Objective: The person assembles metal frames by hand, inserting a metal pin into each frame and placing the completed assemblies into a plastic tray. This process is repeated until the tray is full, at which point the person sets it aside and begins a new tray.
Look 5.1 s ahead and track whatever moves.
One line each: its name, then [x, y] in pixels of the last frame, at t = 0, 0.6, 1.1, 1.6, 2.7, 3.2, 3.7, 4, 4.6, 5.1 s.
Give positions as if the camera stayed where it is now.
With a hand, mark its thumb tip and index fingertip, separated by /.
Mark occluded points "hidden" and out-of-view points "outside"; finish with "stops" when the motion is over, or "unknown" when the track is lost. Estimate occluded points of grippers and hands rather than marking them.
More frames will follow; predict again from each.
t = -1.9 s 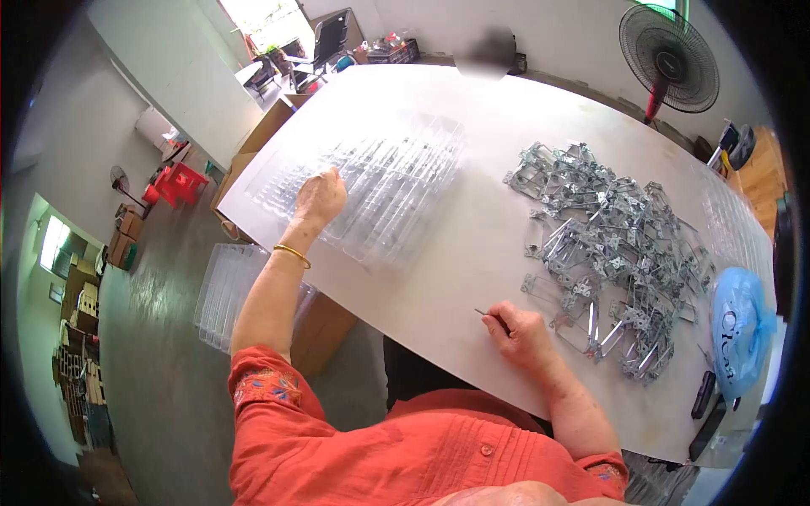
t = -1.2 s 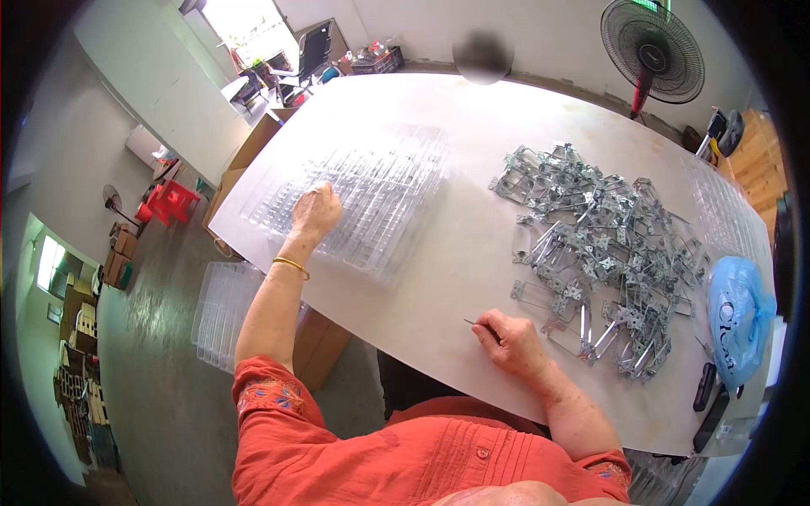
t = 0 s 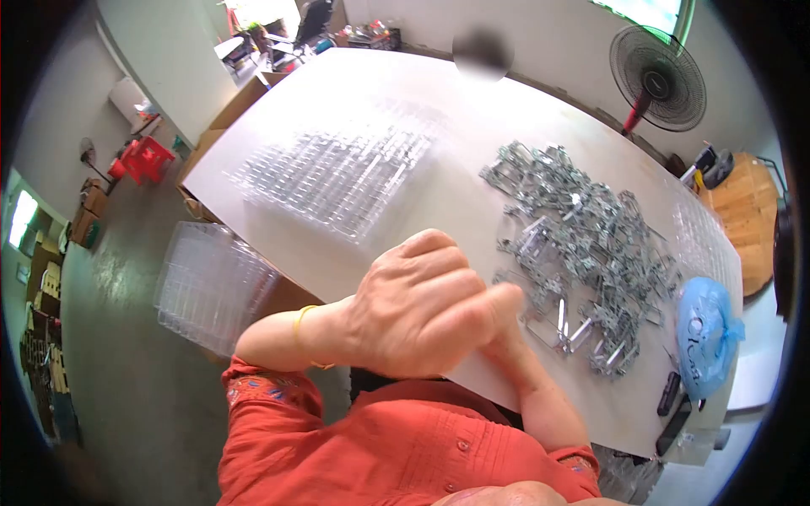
thin metal pin tool: [459, 303] [459, 302] [460, 308] [458, 332] hidden [550, 257] [550, 263] [560, 261] [556, 245] [567, 257]
metal frame with end plates: hidden hidden hidden [537, 226] [509, 229] [514, 249] [519, 257] [512, 239] [519, 248] [519, 263]
left hand: [484, 296]/[504, 294] [481, 443]/[511, 438] [507, 243]/[518, 239] [543, 229]/[542, 217] [495, 216]/[490, 216] [490, 228]/[488, 228] [502, 242]/[497, 240] [491, 227]/[486, 228] [497, 240]/[493, 239] [495, 242]/[500, 241]
right hand: [463, 309]/[469, 306] [464, 309]/[469, 305] [462, 315]/[468, 311] [460, 340]/[464, 335] [474, 326]/[476, 327] [549, 265]/[551, 266] [550, 271]/[551, 270] [561, 270]/[562, 269] [553, 251]/[558, 253] [561, 263]/[568, 265]

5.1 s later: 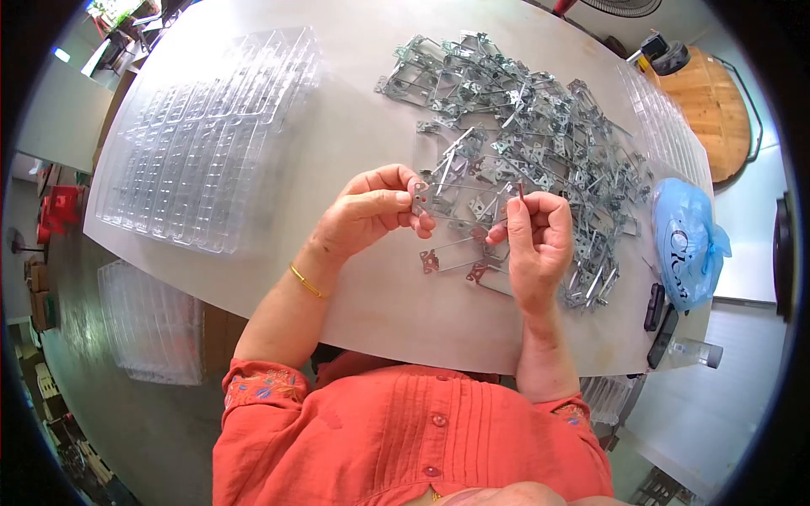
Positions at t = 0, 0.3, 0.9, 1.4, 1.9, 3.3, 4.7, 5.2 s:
thin metal pin tool: [520, 195] [517, 196] [476, 222] [452, 232] [461, 221] [454, 228] [468, 221] [462, 226]
metal frame with end plates: [451, 216] [450, 214] [437, 198] [421, 209] [418, 222] [428, 235] [417, 228] [422, 234]
left hand: [409, 193]/[417, 190] [405, 199]/[414, 189] [399, 183]/[410, 167] [397, 178]/[435, 177] [422, 200]/[442, 211] [442, 247]/[447, 236] [428, 223]/[443, 213] [434, 242]/[445, 226]
right hand: [514, 204]/[523, 206] [511, 208]/[520, 209] [472, 234]/[483, 229] [449, 246]/[452, 239] [468, 238]/[464, 238] [464, 237]/[460, 238] [476, 233]/[487, 235] [484, 227]/[467, 232]

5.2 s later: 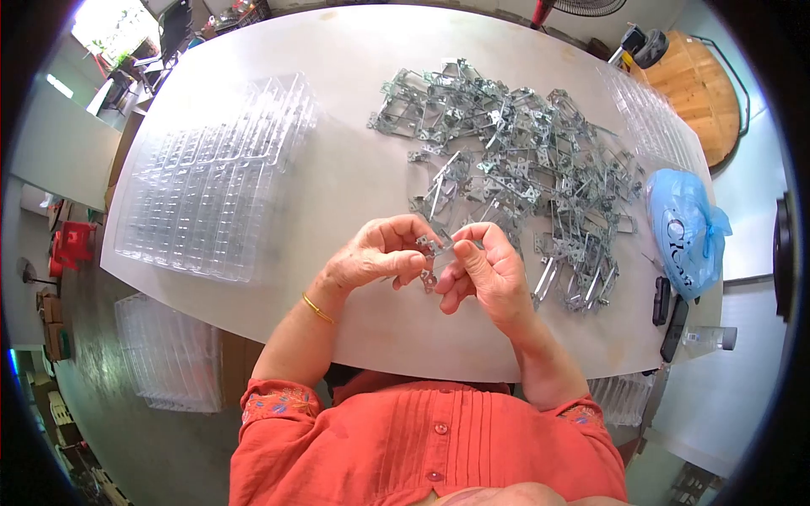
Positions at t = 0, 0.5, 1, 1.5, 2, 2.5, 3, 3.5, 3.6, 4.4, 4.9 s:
thin metal pin tool: [449, 243] [448, 266] [463, 236] [454, 249] [450, 253] [455, 231] [476, 217] [468, 232] [485, 215] [470, 231] [462, 249]
metal frame with end plates: [415, 253] [428, 276] [409, 248] [413, 254] [423, 262] [404, 219] [430, 232] [439, 250] [434, 241] [433, 242] [435, 260]
left hand: [425, 259]/[437, 244] [425, 287]/[438, 271] [412, 233]/[432, 240] [415, 243]/[438, 244] [431, 275]/[443, 249] [382, 212]/[408, 184] [401, 243]/[424, 207] [415, 233]/[425, 251] [414, 227]/[417, 244] [425, 247]/[423, 255] [433, 274]/[427, 277]
right hand: [468, 240]/[456, 248] [456, 251]/[450, 257] [484, 240]/[489, 235] [457, 259]/[467, 254] [454, 261]/[458, 268] [465, 245]/[465, 244] [480, 232]/[487, 232] [475, 240]/[485, 236] [485, 233]/[492, 232] [474, 242]/[475, 230] [470, 245]/[469, 251]

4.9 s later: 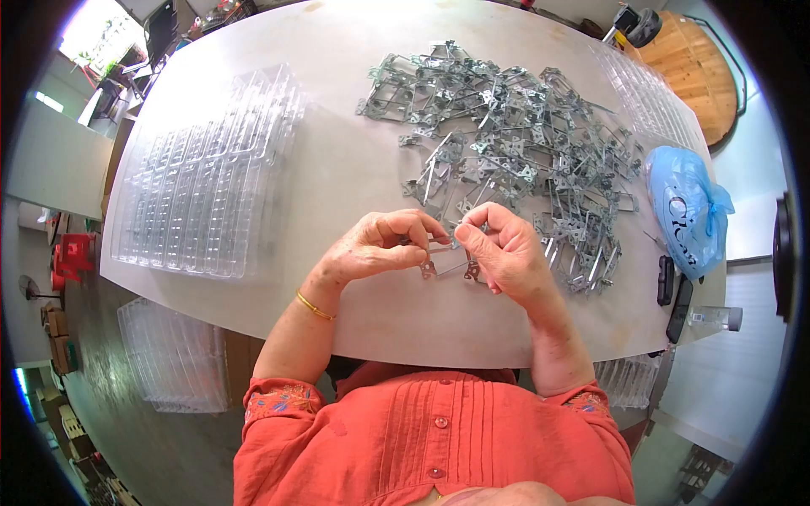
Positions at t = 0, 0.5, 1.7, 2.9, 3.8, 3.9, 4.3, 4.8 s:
thin metal pin tool: [457, 231] [476, 209] [463, 230] [459, 218] [467, 213] [480, 209] [431, 271] [378, 333]
metal frame with end plates: [429, 244] [415, 218] [434, 249] [432, 231] [432, 235] [446, 227] [443, 231] [419, 186]
left hand: [428, 259]/[422, 263] [397, 210]/[400, 219] [420, 258]/[411, 263] [419, 237]/[413, 248] [409, 216]/[425, 219] [406, 207]/[425, 209] [413, 226]/[421, 225] [380, 210]/[383, 212]
right hand: [465, 227]/[464, 234] [489, 213]/[492, 207] [470, 223]/[462, 230] [460, 229]/[466, 231] [468, 229]/[466, 227] [480, 224]/[477, 224] [470, 239]/[471, 238] [426, 296]/[430, 296]

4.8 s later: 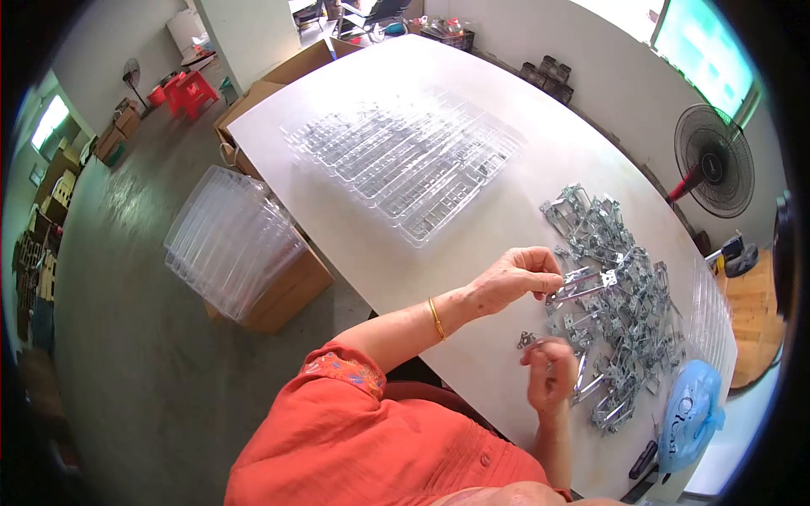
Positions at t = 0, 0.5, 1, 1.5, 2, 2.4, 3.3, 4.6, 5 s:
thin metal pin tool: [487, 357] [422, 370] [411, 356] [412, 357] [411, 358] [418, 366] hidden [600, 315] [592, 322]
metal frame with end plates: [582, 285] [371, 107] [308, 111] [311, 116] [321, 121] stops
metal frame with end plates: [579, 319] [579, 319] [579, 319] [579, 319] [579, 319] [579, 319] [573, 326] [553, 308] [551, 319]
left hand: [563, 282]/[558, 284] [352, 117]/[351, 121] [301, 110]/[297, 114] [306, 114]/[302, 115] [306, 105]/[303, 107] [493, 226]/[501, 219] [585, 324]/[579, 319] [566, 301]/[576, 297] [565, 315]/[576, 308]
right hand: [542, 350]/[545, 352] [430, 372]/[434, 367] [419, 361]/[422, 357] [419, 362]/[421, 354] [420, 363]/[426, 357] [429, 375]/[434, 370] [470, 410]/[474, 402] [600, 325]/[601, 321] [595, 332]/[596, 328]

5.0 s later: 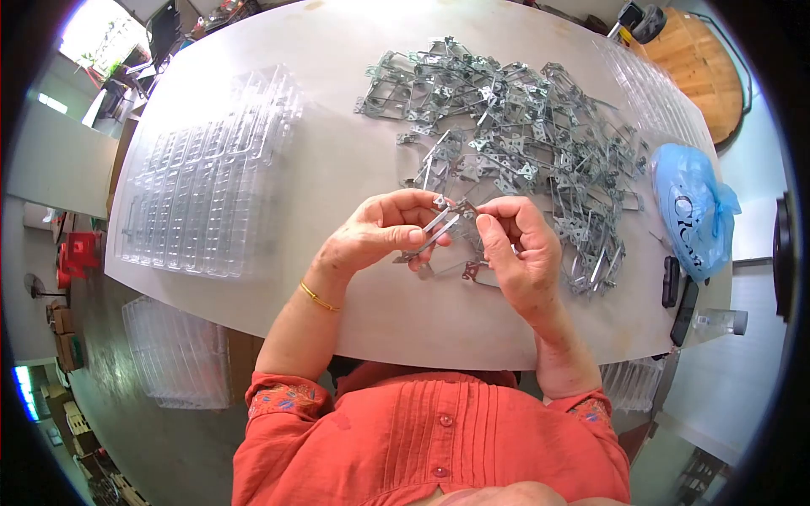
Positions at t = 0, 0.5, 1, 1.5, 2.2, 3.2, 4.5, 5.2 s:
thin metal pin tool: [473, 210] [475, 216] [462, 237] [496, 214] [471, 218] [469, 222] [482, 219] [469, 231]
metal frame with end plates: [430, 230] [435, 233] [441, 255] [420, 230] [431, 234] [429, 237] [423, 240] [437, 248]
left hand: [423, 232]/[446, 203] [430, 247]/[449, 209] [438, 276]/[459, 234] [409, 238]/[444, 208] [412, 245]/[443, 212] [413, 249]/[439, 215] [413, 244]/[452, 219] [434, 270]/[455, 224]
right hand: [486, 221]/[485, 214] [480, 225]/[481, 211] [470, 238]/[470, 243] [509, 216]/[503, 216] [479, 232]/[481, 226] [481, 234]/[475, 218] [504, 230]/[513, 220] [475, 240]/[474, 246]

